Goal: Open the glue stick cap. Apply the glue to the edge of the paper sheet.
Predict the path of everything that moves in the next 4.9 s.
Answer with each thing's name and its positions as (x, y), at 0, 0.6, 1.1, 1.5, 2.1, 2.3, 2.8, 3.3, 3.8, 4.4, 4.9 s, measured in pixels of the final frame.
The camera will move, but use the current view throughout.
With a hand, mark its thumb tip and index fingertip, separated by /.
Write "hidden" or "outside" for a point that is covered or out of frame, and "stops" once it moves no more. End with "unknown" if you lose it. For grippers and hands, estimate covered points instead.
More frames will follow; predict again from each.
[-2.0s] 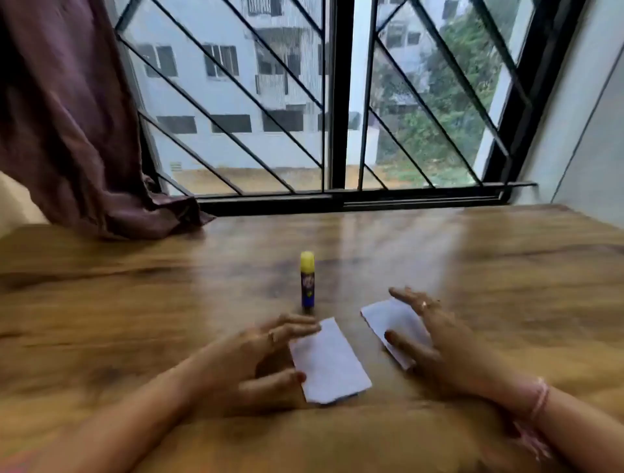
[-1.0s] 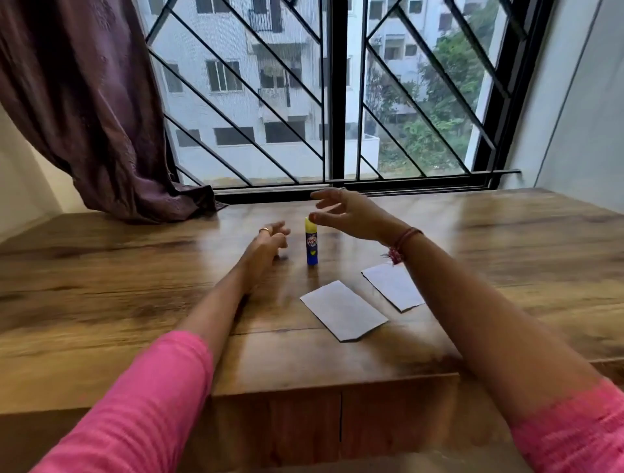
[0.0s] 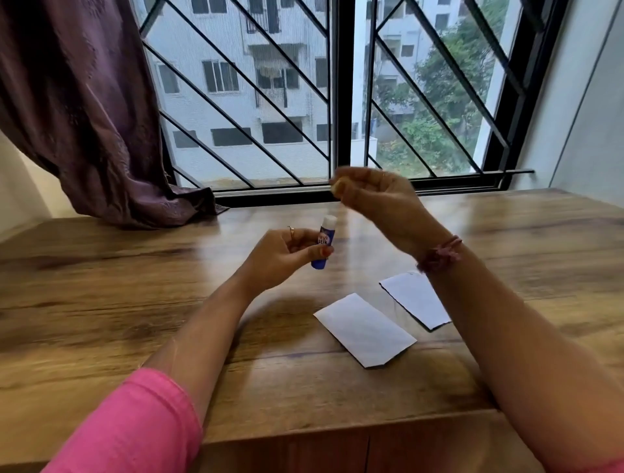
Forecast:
blue glue stick: (324, 244) (263, 217) (271, 214) (297, 215) (334, 223) (343, 232) (341, 228) stops
yellow glue stick cap: (338, 184) (279, 275) (280, 305) stops
left hand: (328, 250)/(329, 238) (274, 219)/(264, 214) (283, 214)/(270, 211) (305, 217)/(298, 211) (332, 222)/(332, 216) (342, 230)/(343, 225) (341, 220)/(342, 221) stops
right hand: (341, 192)/(337, 177) (281, 285)/(271, 263) (284, 273)/(284, 246) (298, 241)/(306, 232) (338, 250)/(336, 243) (348, 257)/(338, 254) (347, 255)/(338, 248) (358, 237)/(328, 259) (353, 240)/(332, 258) (350, 240)/(326, 259) (349, 244)/(337, 255)

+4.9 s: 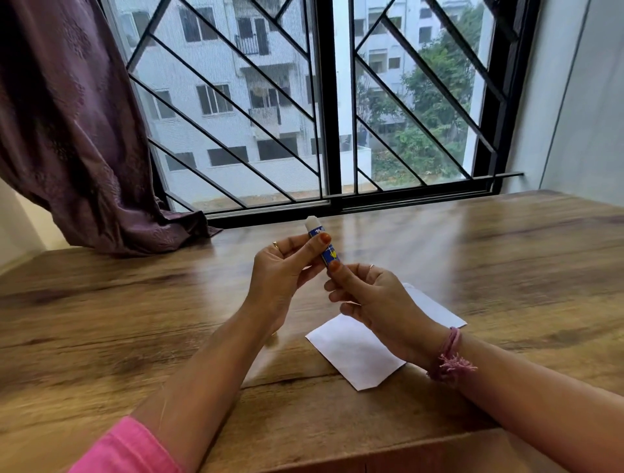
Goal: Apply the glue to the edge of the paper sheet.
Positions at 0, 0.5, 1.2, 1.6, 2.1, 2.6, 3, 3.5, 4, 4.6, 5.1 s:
blue glue stick: (325, 247) (327, 246) (323, 245) (326, 247) (329, 252) (378, 226) (425, 273) (424, 287) (384, 289) (360, 297) (339, 327)
white paper sheet with a clipped corner: (356, 351) (356, 351) (356, 351) (356, 351) (356, 351) (356, 351) (356, 351) (360, 355) (365, 362) (364, 374) (364, 374)
left hand: (324, 240)/(325, 240) (325, 240)/(327, 238) (323, 238)/(326, 238) (325, 241)/(327, 239) (332, 245)/(331, 242) (342, 311)/(345, 278) (338, 318)/(345, 320) (312, 372)/(310, 373) (327, 364)/(317, 368) (288, 356)/(302, 357) (286, 385)/(307, 380)
right hand: (335, 263)/(325, 274) (332, 269)/(329, 270) (335, 261)/(325, 274) (331, 273)/(331, 266) (341, 258)/(322, 265) (382, 229)/(376, 227) (430, 260)/(403, 266) (409, 290)/(392, 286) (369, 291)/(361, 299) (346, 299)/(349, 316) (325, 339)/(322, 347)

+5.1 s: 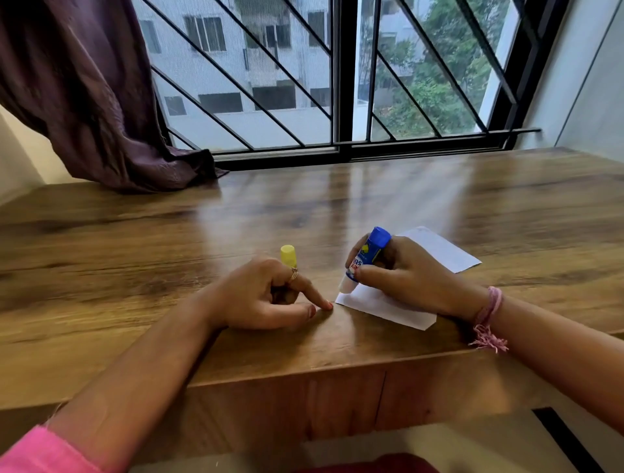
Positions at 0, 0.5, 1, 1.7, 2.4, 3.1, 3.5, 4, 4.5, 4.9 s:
blue glue stick: (365, 258) (362, 264) (361, 263) (367, 254) (369, 253) (374, 244) (398, 226) (381, 241) (381, 239) (414, 215)
right hand: (350, 269)/(347, 276) (347, 273)/(346, 278) (345, 274)/(346, 276) (350, 266)/(356, 269) (354, 263)/(358, 266) (359, 250)/(367, 254) (382, 229)/(381, 237) (365, 247)/(372, 253) (366, 244)/(373, 248) (399, 215)/(385, 226)

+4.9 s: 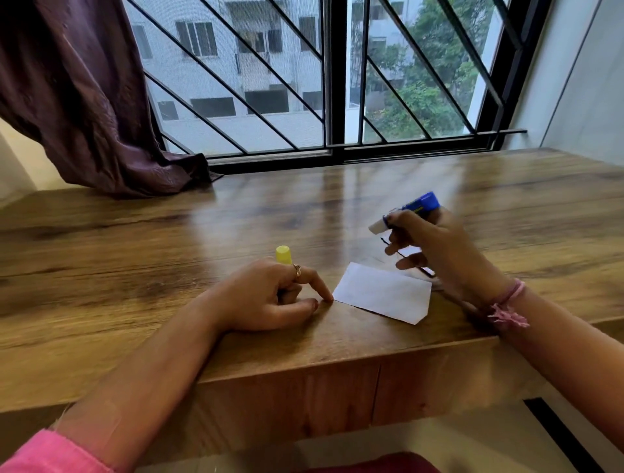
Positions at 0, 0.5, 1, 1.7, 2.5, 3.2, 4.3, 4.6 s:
blue glue stick: (405, 214) (426, 256) (407, 249) (414, 246) (405, 250) (407, 250) (406, 257) (405, 261)
white paper sheet with a clipped corner: (383, 294) (379, 282) (348, 286) (352, 292) stops
left hand: (314, 299)/(330, 296) (327, 287)/(337, 273) (333, 294)/(346, 283) stops
right hand: (390, 214)/(377, 225) (404, 262)/(407, 256) (376, 254)/(383, 242) (395, 253)/(390, 247) (388, 261)/(388, 257) (390, 259)/(389, 258) (388, 269)/(387, 270) (384, 275)/(384, 272)

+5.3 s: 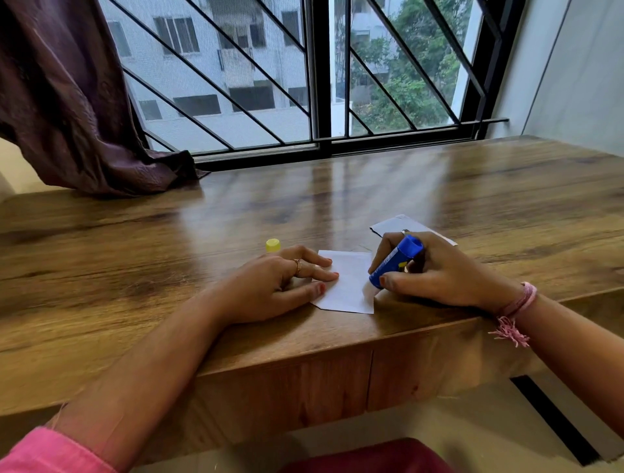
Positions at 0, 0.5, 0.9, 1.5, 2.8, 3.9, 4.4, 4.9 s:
blue glue stick: (393, 264) (392, 270) (393, 267) (392, 271) (429, 245) (416, 245) (407, 255) (404, 263)
left hand: (322, 286)/(339, 273) (320, 287)/(339, 275) (320, 287)/(338, 274) (321, 286)/(338, 274) (326, 302)/(344, 282) (329, 301)/(345, 283) stops
right hand: (380, 278)/(374, 275) (379, 282)/(372, 278) (379, 280)/(375, 276) (380, 285)/(373, 280) (414, 252)/(408, 243) (397, 252)/(407, 252) (388, 263)/(400, 263) (390, 272)/(390, 269)

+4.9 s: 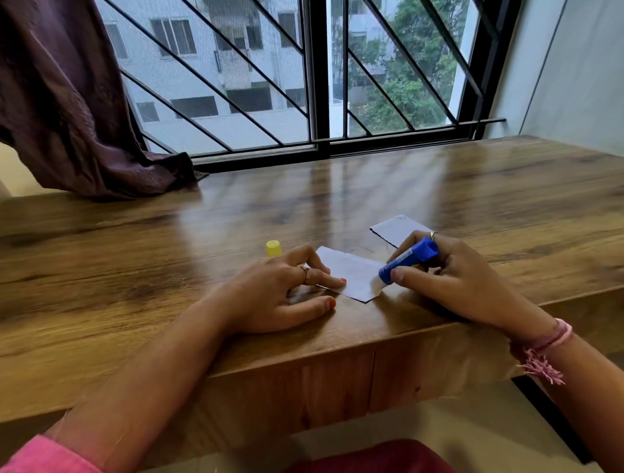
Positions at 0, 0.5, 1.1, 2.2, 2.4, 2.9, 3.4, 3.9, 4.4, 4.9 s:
blue glue stick: (406, 263) (410, 255) (411, 252) (447, 223) (446, 224) (440, 226) (429, 232) (406, 258) (404, 271) (407, 260)
left hand: (333, 302)/(348, 283) (332, 302)/(347, 283) (331, 301)/(346, 282) (310, 270)/(327, 246) (307, 294)/(340, 273) (326, 276)/(359, 256) (319, 282)/(355, 276) (324, 279)/(356, 277) (331, 283)/(357, 275) (336, 284)/(357, 274)
right hand: (391, 273)/(391, 270) (392, 264)/(396, 263) (391, 261)/(402, 259) (435, 225)/(431, 228) (434, 225)/(430, 229) (427, 229)/(427, 236) (418, 237)/(413, 232) (397, 262)/(394, 257) (395, 277)/(392, 274) (393, 265)/(398, 264)

